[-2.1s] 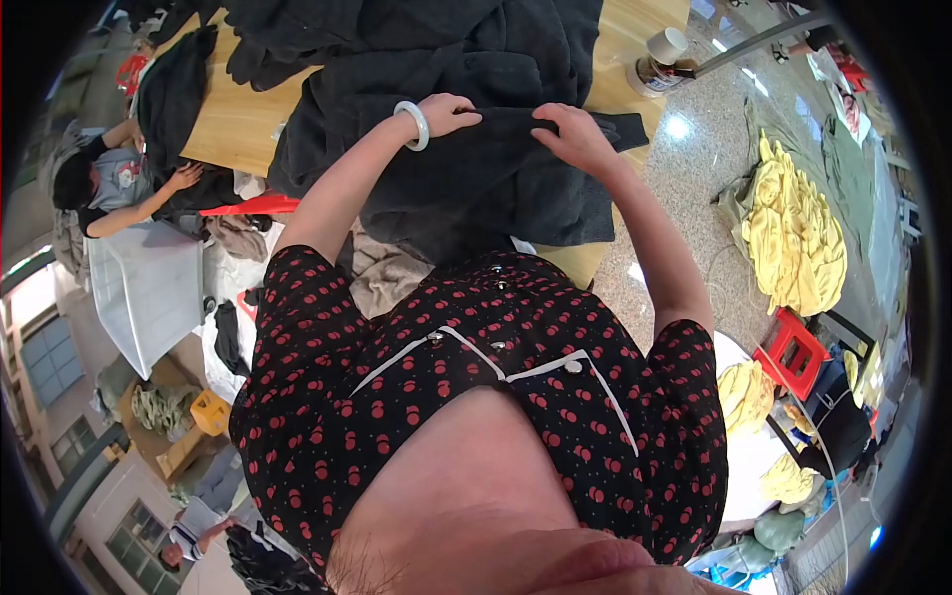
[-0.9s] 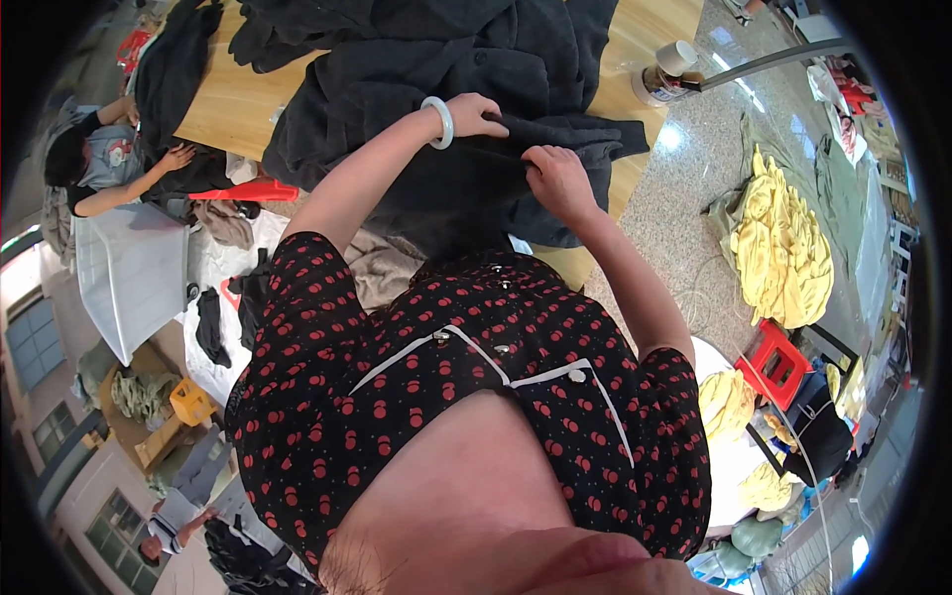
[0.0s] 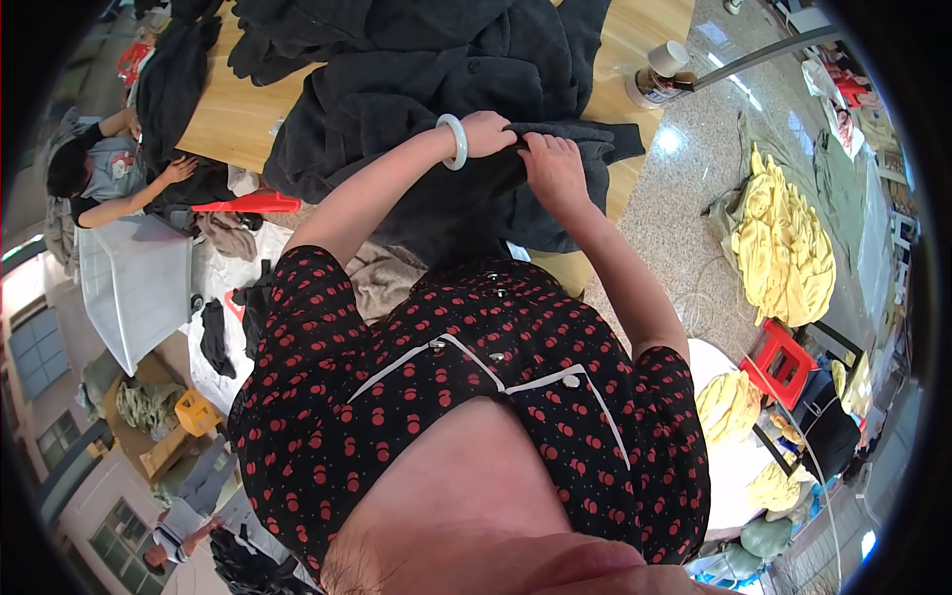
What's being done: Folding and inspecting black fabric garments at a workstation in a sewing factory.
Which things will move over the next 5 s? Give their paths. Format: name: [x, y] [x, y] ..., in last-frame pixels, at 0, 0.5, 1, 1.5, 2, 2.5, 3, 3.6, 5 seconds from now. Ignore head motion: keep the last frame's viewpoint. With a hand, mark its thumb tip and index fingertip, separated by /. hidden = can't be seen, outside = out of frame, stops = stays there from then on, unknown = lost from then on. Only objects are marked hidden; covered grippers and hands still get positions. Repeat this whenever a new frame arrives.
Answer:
black buttoned jacket: [479, 193] [479, 200] [482, 197] [459, 188] [448, 197] [448, 203] [443, 198] [447, 203] [471, 286]
left hand: [518, 139]/[510, 142] [507, 146]/[501, 139] [520, 158]/[522, 152] [451, 129]/[448, 130] [448, 170]/[444, 154] [456, 168]/[453, 156] [460, 148]/[460, 146] [457, 164]/[450, 158] [476, 252]/[467, 210]
right hand: [527, 152]/[532, 143] [527, 149]/[532, 148] [547, 157]/[545, 148] [509, 147]/[507, 129] [474, 178]/[474, 170] [479, 179]/[473, 173] [469, 161]/[466, 156] [470, 159]/[476, 156] [507, 210]/[480, 180]

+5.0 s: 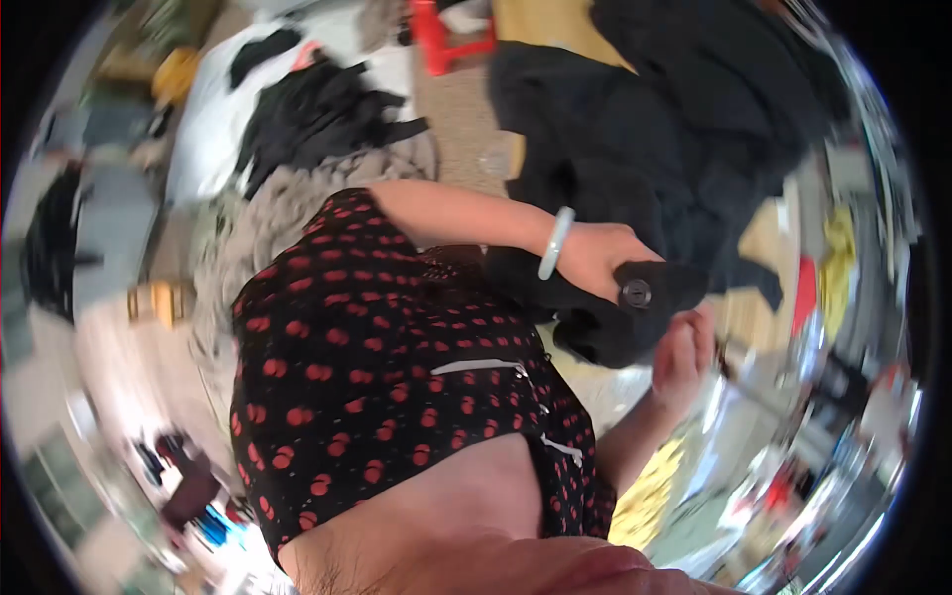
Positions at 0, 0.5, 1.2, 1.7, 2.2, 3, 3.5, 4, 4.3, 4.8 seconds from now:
black buttoned jacket: [595, 315] [293, 73] [386, 92] stops
black buttoned jacket: [617, 149] [617, 149] [601, 198] [630, 190] [630, 211] [649, 239] [684, 253] [701, 300] [628, 225] [627, 213]
left hand: [622, 305]/[645, 282] [151, 88]/[132, 101] [545, 122]/[561, 82] [579, 127]/[593, 109] [589, 7]/[584, 13] [646, 182]/[656, 167] unknown
right hand: [663, 314]/[669, 282] [683, 250]/[685, 234] [660, 231]/[673, 224] [714, 293]/[713, 277] [716, 367]/[723, 352] [747, 362]/[763, 356] [749, 412]/[762, 406] [734, 346]/[748, 341] [609, 227]/[613, 219] [563, 207]/[570, 207]

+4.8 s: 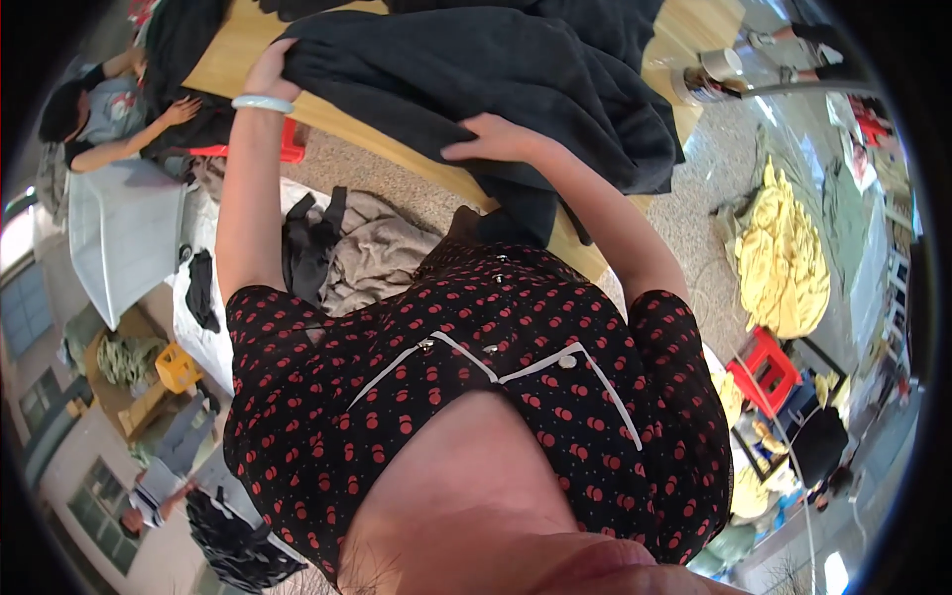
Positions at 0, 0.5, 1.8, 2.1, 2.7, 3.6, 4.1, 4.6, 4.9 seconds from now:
black buttoned jacket: [498, 97] [523, 125] [518, 149] [526, 132] [506, 118] [566, 119] [498, 97] [496, 89] [527, 102]
left hand: [300, 36]/[313, 31] [341, 50]/[329, 50] [561, 114]/[553, 94] [555, 105]/[554, 100] [580, 112]/[557, 98] [620, 100]/[616, 95] [637, 127]/[634, 124] [643, 133]/[635, 133] [600, 118]/[602, 127]
right hand: [453, 157]/[462, 143] [597, 218]/[604, 210] [593, 227]/[591, 211] [620, 210]/[622, 203] [558, 159]/[560, 145] [636, 139]/[631, 123] [653, 143]/[646, 126] [656, 145]/[653, 133] [619, 150]/[615, 130]

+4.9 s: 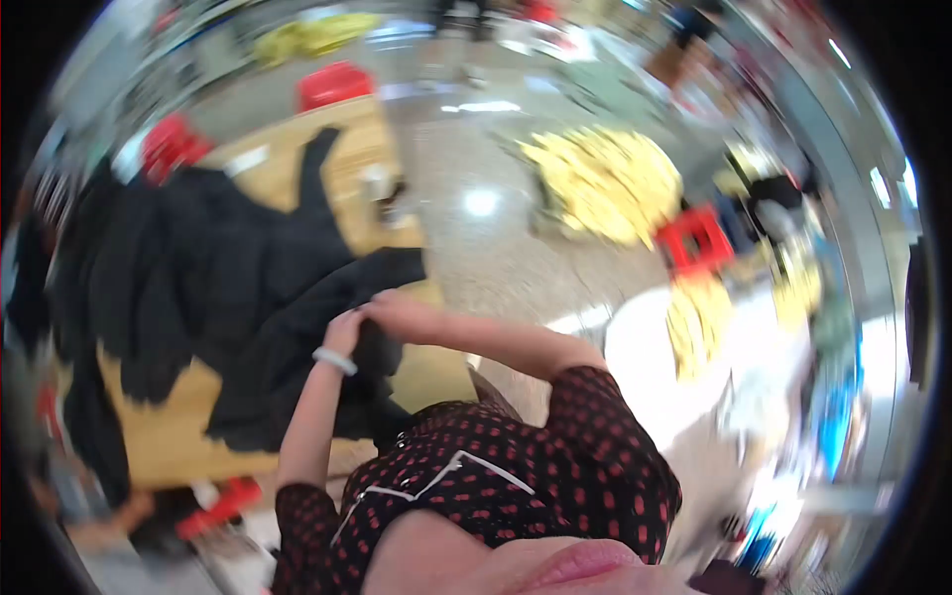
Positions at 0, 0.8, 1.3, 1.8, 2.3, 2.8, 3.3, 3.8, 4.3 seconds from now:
black buttoned jacket: [312, 357] [330, 341] [335, 343] [317, 345] [301, 361] [304, 375] [304, 377] [296, 371] [306, 369]
left hand: [361, 314]/[370, 314] [369, 307]/[370, 305] [388, 324]/[380, 320] [390, 313]/[388, 303] [378, 322]/[382, 312] [368, 335]/[355, 325] [340, 405]/[335, 403] [358, 361]/[335, 346] [312, 401]/[302, 395]
right hand: [383, 323]/[368, 315] [394, 317]/[390, 312] [402, 326]/[402, 320] [409, 316]/[405, 313] [394, 309]/[392, 303] [382, 293]/[372, 291] [385, 245]/[372, 240] unknown

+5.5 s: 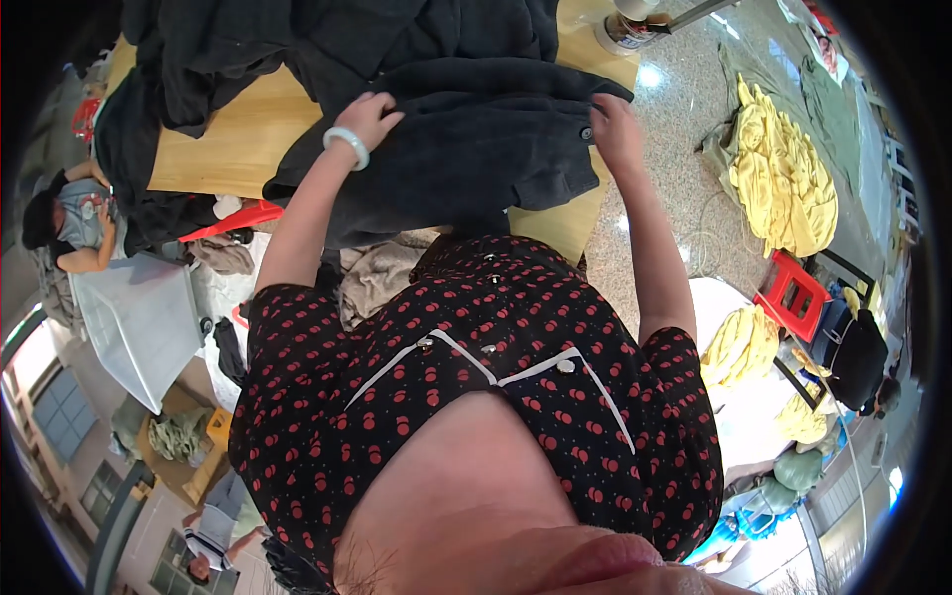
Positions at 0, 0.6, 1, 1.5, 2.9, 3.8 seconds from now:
left hand: [402, 115]/[390, 113] [518, 120]/[504, 116] [511, 124]/[505, 119] [532, 143]/[519, 129] [526, 128]/[526, 121] [461, 130]/[457, 127]
right hand: [595, 116]/[597, 104] [540, 142]/[540, 127] [539, 143]/[537, 133] [543, 150]/[540, 144] [552, 134]/[550, 129] [493, 144]/[492, 127]

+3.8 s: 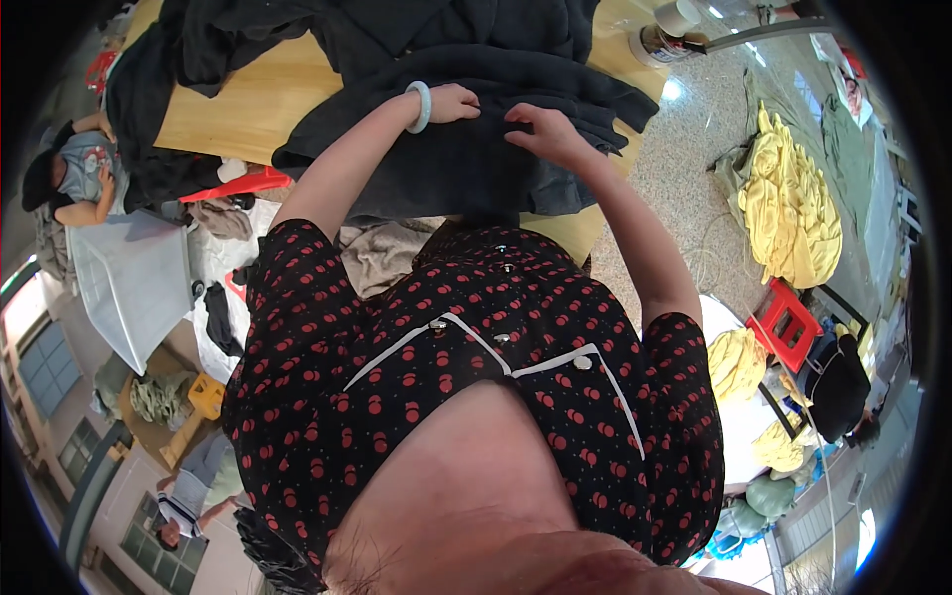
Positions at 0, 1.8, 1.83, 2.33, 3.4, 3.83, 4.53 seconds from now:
black buttoned jacket: [464, 141] [457, 133] [457, 133] [458, 143] [446, 136] [446, 140] [450, 127]
left hand: [481, 118]/[476, 115] [474, 131]/[468, 126] [475, 131]/[468, 126] [487, 143]/[489, 133] [447, 152]/[440, 132] [447, 120]/[446, 114] [459, 127]/[453, 123]
right hand: [512, 136]/[512, 119] [498, 136]/[499, 134] [499, 136]/[500, 134] [511, 132]/[505, 111] [464, 159]/[462, 153] [460, 151]/[454, 143] [461, 138]/[460, 126]

